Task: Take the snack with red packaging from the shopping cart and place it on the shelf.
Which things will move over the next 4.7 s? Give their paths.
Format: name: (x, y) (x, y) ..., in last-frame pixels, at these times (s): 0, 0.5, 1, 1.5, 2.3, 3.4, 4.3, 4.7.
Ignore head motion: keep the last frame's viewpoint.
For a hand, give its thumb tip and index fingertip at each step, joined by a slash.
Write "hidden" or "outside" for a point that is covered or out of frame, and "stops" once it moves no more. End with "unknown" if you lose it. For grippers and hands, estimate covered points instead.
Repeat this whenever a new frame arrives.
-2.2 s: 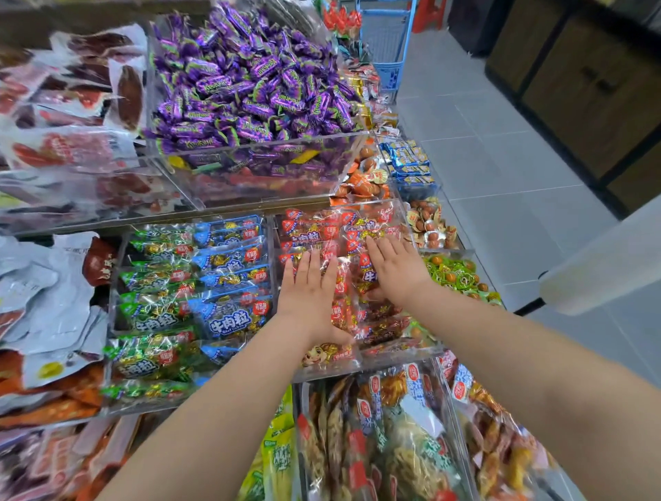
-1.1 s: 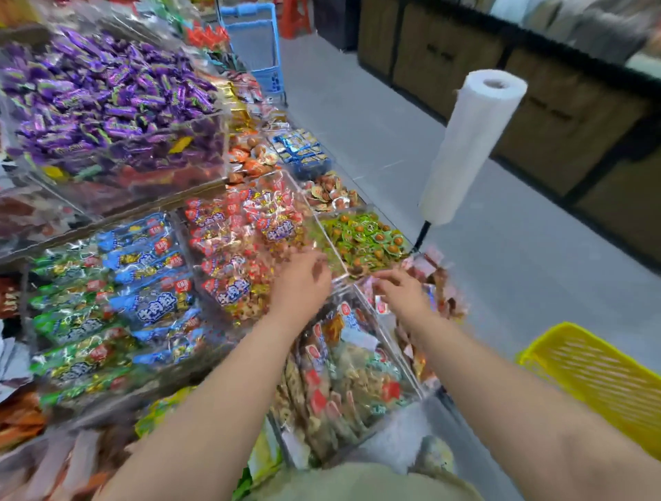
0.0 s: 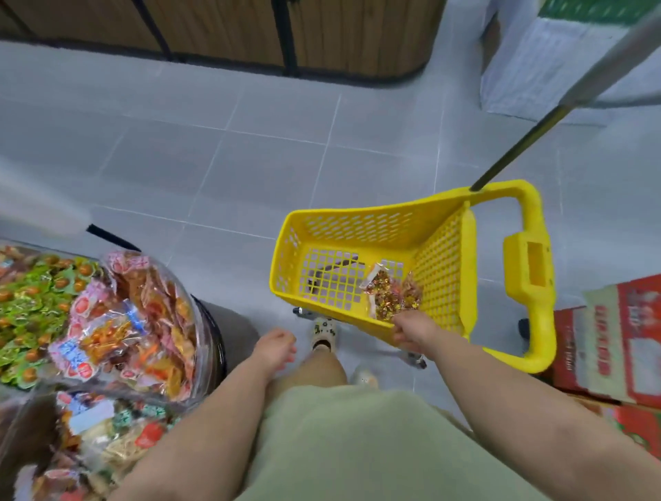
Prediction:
red beef snack packet: (382, 286) (382, 286) (378, 276) (387, 279) (348, 275) (333, 284) hidden hidden
red beef snack packet: (384, 304) (384, 304) (384, 304) (384, 304) (384, 304) (341, 281) (333, 274) (343, 272)
red beef snack packet: hidden hidden hidden hidden hidden (378, 281) (361, 263) (353, 270)
left hand: (291, 339)/(294, 343) (272, 251)/(276, 251) (290, 237)/(290, 247) (290, 237)/(290, 244) (352, 256)/(345, 262) (347, 256)/(336, 257) (344, 244)/(340, 253) (352, 257)/(333, 261)
right hand: (402, 327)/(399, 329) (377, 277)/(374, 277) (362, 272)/(375, 276) (377, 279)/(392, 276) (385, 265)/(382, 258) (374, 254)/(376, 257) (358, 258)/(369, 256) (385, 259)/(382, 259)

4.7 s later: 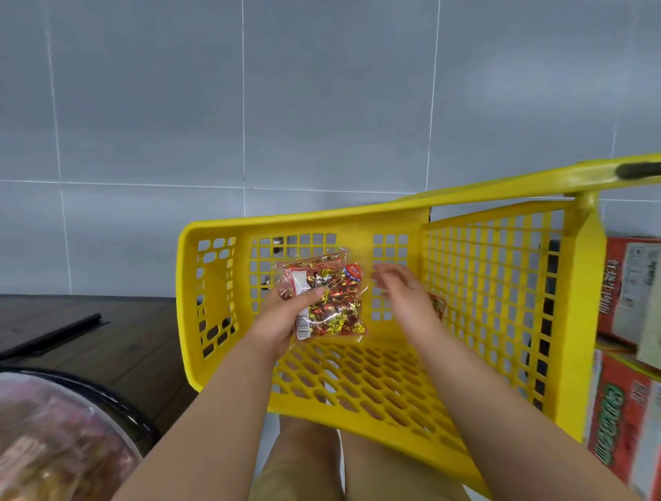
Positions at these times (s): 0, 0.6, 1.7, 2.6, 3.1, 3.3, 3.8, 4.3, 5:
red beef snack packet: (313, 269) (290, 282) outside outside outside outside outside outside outside
red beef snack packet: (329, 303) (309, 316) outside hidden outside outside outside hidden outside
red beef snack packet: (437, 306) (414, 328) outside hidden outside outside outside hidden hidden
left hand: (324, 289)/(293, 275) (305, 307)/(291, 298) outside unknown
right hand: (381, 272)/(376, 271) (409, 303)/(418, 286) outside unknown

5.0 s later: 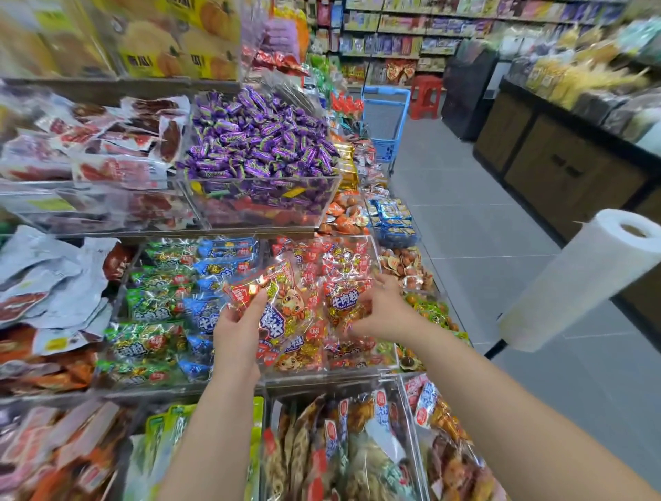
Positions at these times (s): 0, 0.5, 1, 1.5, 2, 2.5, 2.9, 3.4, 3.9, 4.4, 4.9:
red beef snack packet: hidden hidden hidden hidden hidden (277, 312) (276, 319) (289, 317) (315, 338) (349, 348) (355, 336)
red beef snack packet: (277, 312) (277, 309) (277, 302) (292, 298) (341, 326) (353, 310) (345, 310) (352, 303) stops
left hand: (262, 287)/(248, 305) (267, 285)/(255, 298) (264, 281)/(246, 288) (286, 274)/(264, 293) (348, 298)/(324, 300) (261, 275)/(255, 287) (262, 282)/(258, 294) (273, 288)/(267, 295) (307, 316)/(294, 307) (360, 320)/(348, 315) (312, 373)/(304, 343)
right hand: (351, 328)/(356, 299) (361, 296)/(368, 297) (359, 328)/(354, 280) (362, 315)/(365, 260) (352, 304)/(350, 276) (375, 329)/(386, 310) (345, 357)/(323, 315) (337, 336)/(355, 318) (367, 299)/(362, 284) (357, 360)/(351, 290) (360, 347)/(370, 316)

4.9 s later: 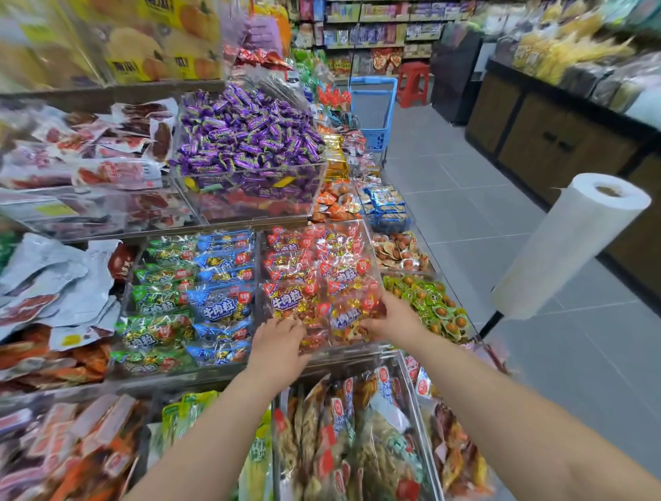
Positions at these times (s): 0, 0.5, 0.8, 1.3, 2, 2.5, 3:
left hand: (314, 351)/(305, 325) (295, 302)/(297, 294) (333, 279)/(326, 246) (347, 296)/(332, 258) (325, 311)/(313, 263) (325, 306)/(316, 264) (289, 292)/(291, 287)
right hand: (358, 324)/(366, 294) (351, 323)/(343, 268) (352, 321)/(340, 276) (350, 331)/(344, 268) (329, 317)/(333, 267) (331, 313)/(337, 262) (373, 310)/(372, 283)

